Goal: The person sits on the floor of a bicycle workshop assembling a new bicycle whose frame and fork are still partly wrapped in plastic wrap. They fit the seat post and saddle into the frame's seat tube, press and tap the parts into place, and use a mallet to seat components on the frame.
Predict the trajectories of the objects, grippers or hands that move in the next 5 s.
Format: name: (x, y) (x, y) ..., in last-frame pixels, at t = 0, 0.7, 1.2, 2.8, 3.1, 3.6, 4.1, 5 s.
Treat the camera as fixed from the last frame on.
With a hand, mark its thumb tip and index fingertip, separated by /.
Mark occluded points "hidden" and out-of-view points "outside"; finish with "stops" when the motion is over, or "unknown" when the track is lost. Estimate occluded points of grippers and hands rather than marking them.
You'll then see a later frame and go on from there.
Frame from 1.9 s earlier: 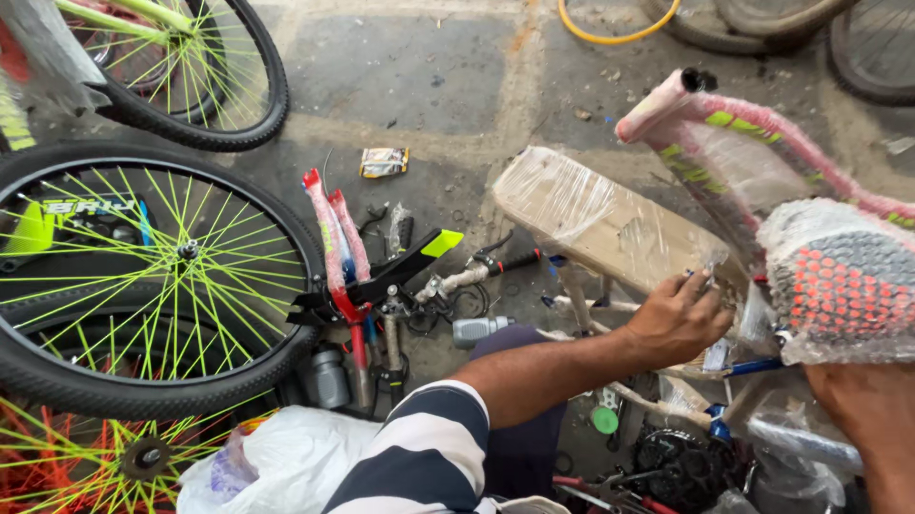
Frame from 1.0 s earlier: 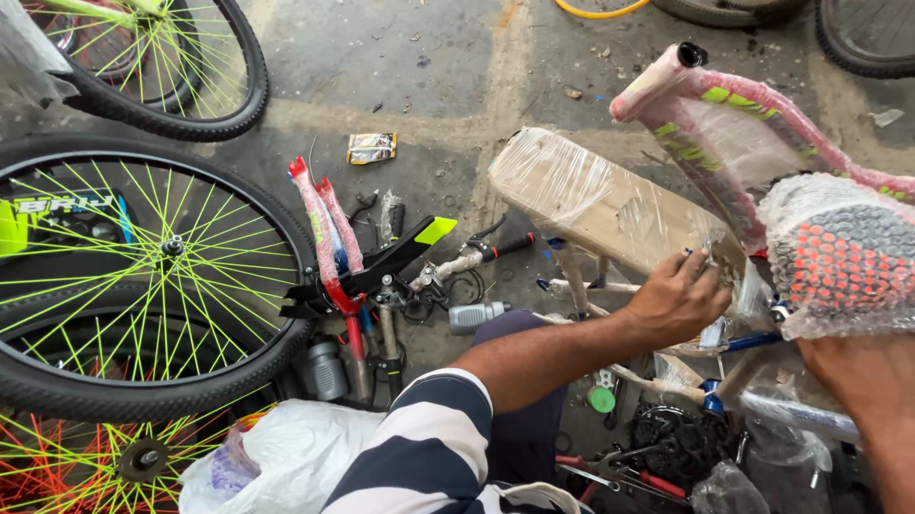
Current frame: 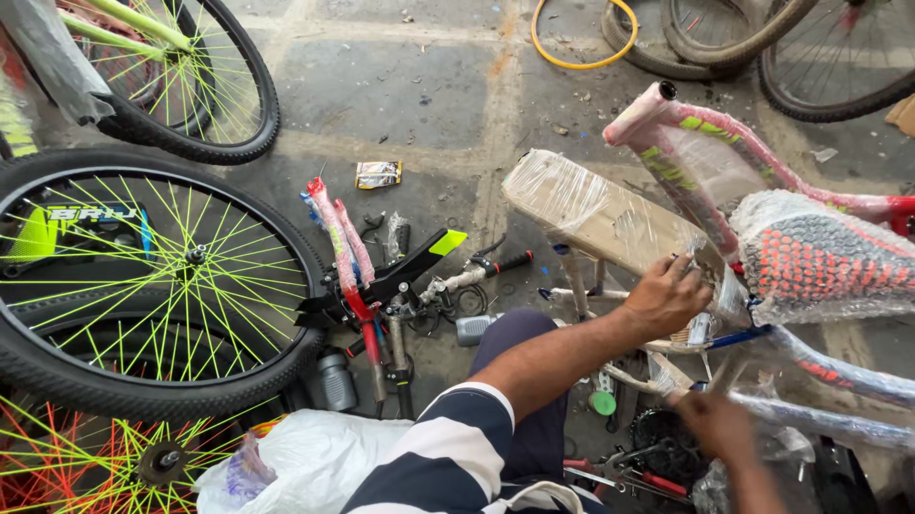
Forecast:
blue plastic-wrapped bicycle frame with saddle and rear rack: (786, 357) (779, 373) (840, 402) (793, 416) (721, 342) (619, 320) (604, 288) (609, 297)
left hand: (697, 299)/(694, 292) (679, 310)/(681, 299) (648, 326)/(666, 295) (775, 340)/(775, 326) (668, 231)/(668, 223) unknown
right hand: (670, 398)/(685, 405) (748, 359)/(790, 353) (704, 325)/(726, 316) unknown

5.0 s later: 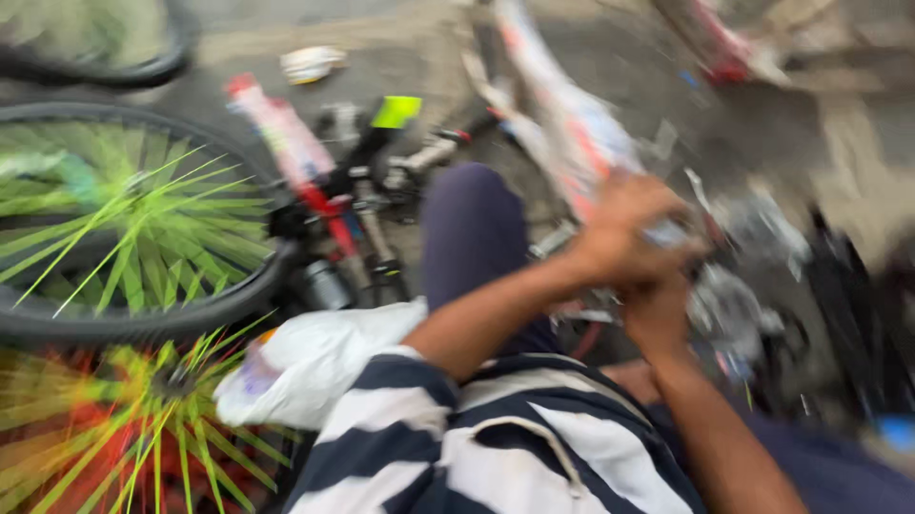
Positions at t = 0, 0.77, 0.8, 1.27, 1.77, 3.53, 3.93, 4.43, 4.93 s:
blue plastic-wrapped bicycle frame with saddle and rear rack: (560, 114) (619, 214) (619, 214) (529, 150) (551, 151) (578, 154) (593, 159) stops
wooden-handled hammer: hidden hidden hidden hidden (737, 511) hidden (768, 245) (771, 186) (790, 194)
left hand: (691, 254)/(678, 223) (630, 280)/(611, 205) (623, 280)/(602, 204) (491, 198)/(493, 180) (539, 224)/(565, 233) (593, 265)/(658, 275) (627, 281)/(671, 284) (627, 287)/(673, 287) (627, 291)/(674, 290)
right hand: (618, 274)/(624, 265) (630, 351)/(646, 329) (624, 349)/(639, 326) (661, 307)/(682, 293) (817, 503)/(824, 508) unknown

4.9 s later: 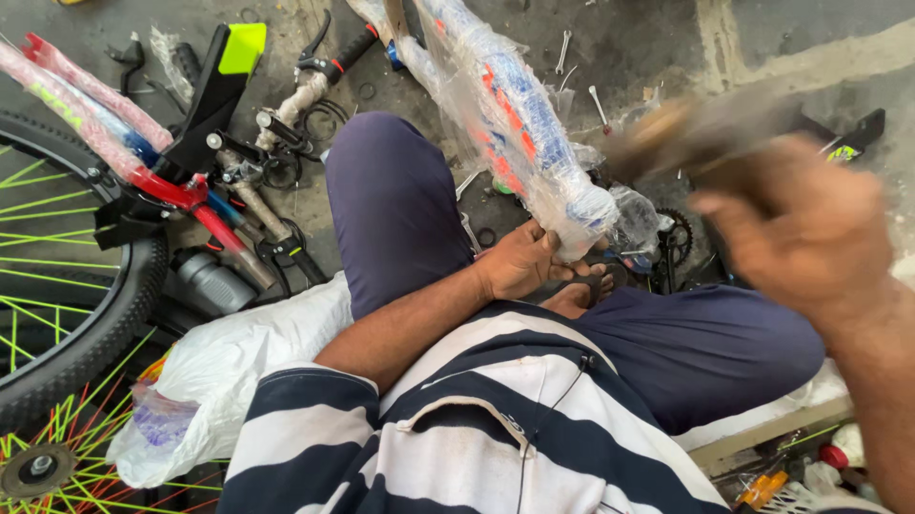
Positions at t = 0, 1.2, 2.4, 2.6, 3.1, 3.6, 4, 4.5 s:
wooden-handled hammer: (743, 164) (755, 203) (736, 176) (723, 209) (757, 211) (729, 193) (787, 154) (730, 192)
right hand: (703, 192)/(717, 139) (692, 231)/(706, 190) (700, 196)/(705, 171) (687, 203)/(689, 181) (691, 240)/(696, 205) (715, 231)/(729, 191) (709, 187)/(731, 142) (679, 207)/(681, 154)

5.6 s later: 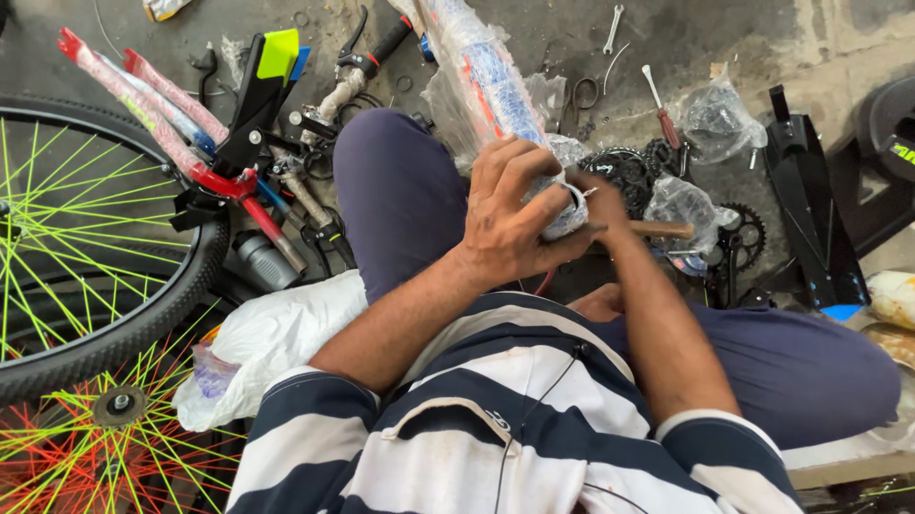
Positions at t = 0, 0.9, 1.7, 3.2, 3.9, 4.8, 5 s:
blue plastic-wrapped bicycle frame with saddle and rear rack: (483, 79) (485, 55) (492, 71) stops
wooden-handled hammer: (636, 227) (633, 236) (633, 236) (633, 236) (642, 223) (594, 266) (585, 270)
left hand: (592, 235)/(566, 195) (554, 205)/(571, 196) (550, 173)/(562, 174) (423, 122)/(403, 94) (416, 21)/(409, 10) (396, 28)/(409, 38) (370, 28)/(391, 46)
right hand: (562, 198)/(564, 185) (528, 232)/(589, 179) (532, 231)/(583, 185) (662, 172)/(676, 175) (571, 241)/(580, 229) (556, 271)/(550, 255) (549, 270)/(547, 262)

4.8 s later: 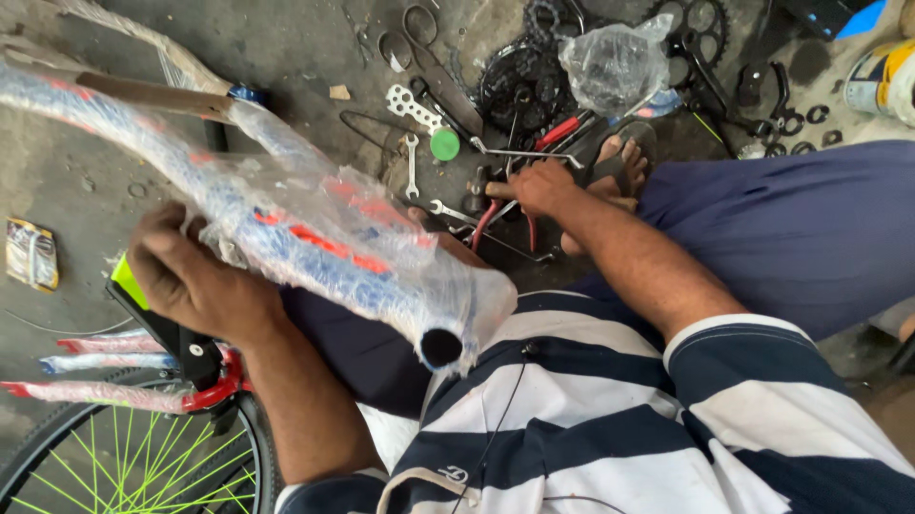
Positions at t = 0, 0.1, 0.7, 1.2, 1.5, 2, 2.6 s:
dark metal punch rod: hidden hidden hidden (553, 2) outside (580, 18) (650, 20)
left hand: (148, 241)/(175, 220) (128, 261)/(170, 239) (122, 380)/(153, 343) (228, 373)/(219, 367) (228, 363)/(224, 362) (234, 351)/(221, 353) (243, 348)/(230, 349)
right hand: (526, 202)/(511, 189) (520, 203)/(514, 194) (535, 65)/(552, 56) (548, 20)/(544, 17) (550, 9)/(549, 6) (583, 4)/outside (678, 38)/(676, 6)

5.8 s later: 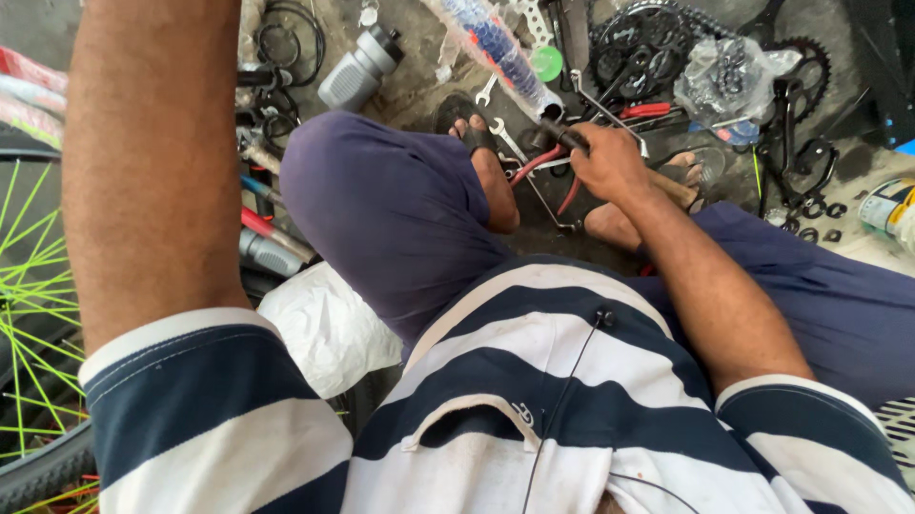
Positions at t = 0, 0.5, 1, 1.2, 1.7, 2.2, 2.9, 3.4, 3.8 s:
blue plastic-wrapped bicycle frame with saddle and rear rack: hidden hidden (466, 35) (485, 41) (481, 46) (489, 45) (484, 47) (494, 41) (496, 42)
wooden-handled hammer: (658, 183) (658, 183) (658, 183) (658, 183) (619, 167) (682, 149) (651, 167) (587, 154) (613, 135)
dark metal punch rod: (568, 136) (561, 117) (563, 128) (563, 131) (560, 117) (565, 139) (553, 122) (559, 124) (564, 125)
right hand: (575, 150)/(569, 129) (552, 125)/(564, 108) (555, 134)/(566, 113) (555, 134)/(570, 114) (578, 161)/(587, 132) (663, 161)/(682, 136) (620, 177)/(624, 126) (560, 156)/(594, 138) (585, 125)/(621, 114)

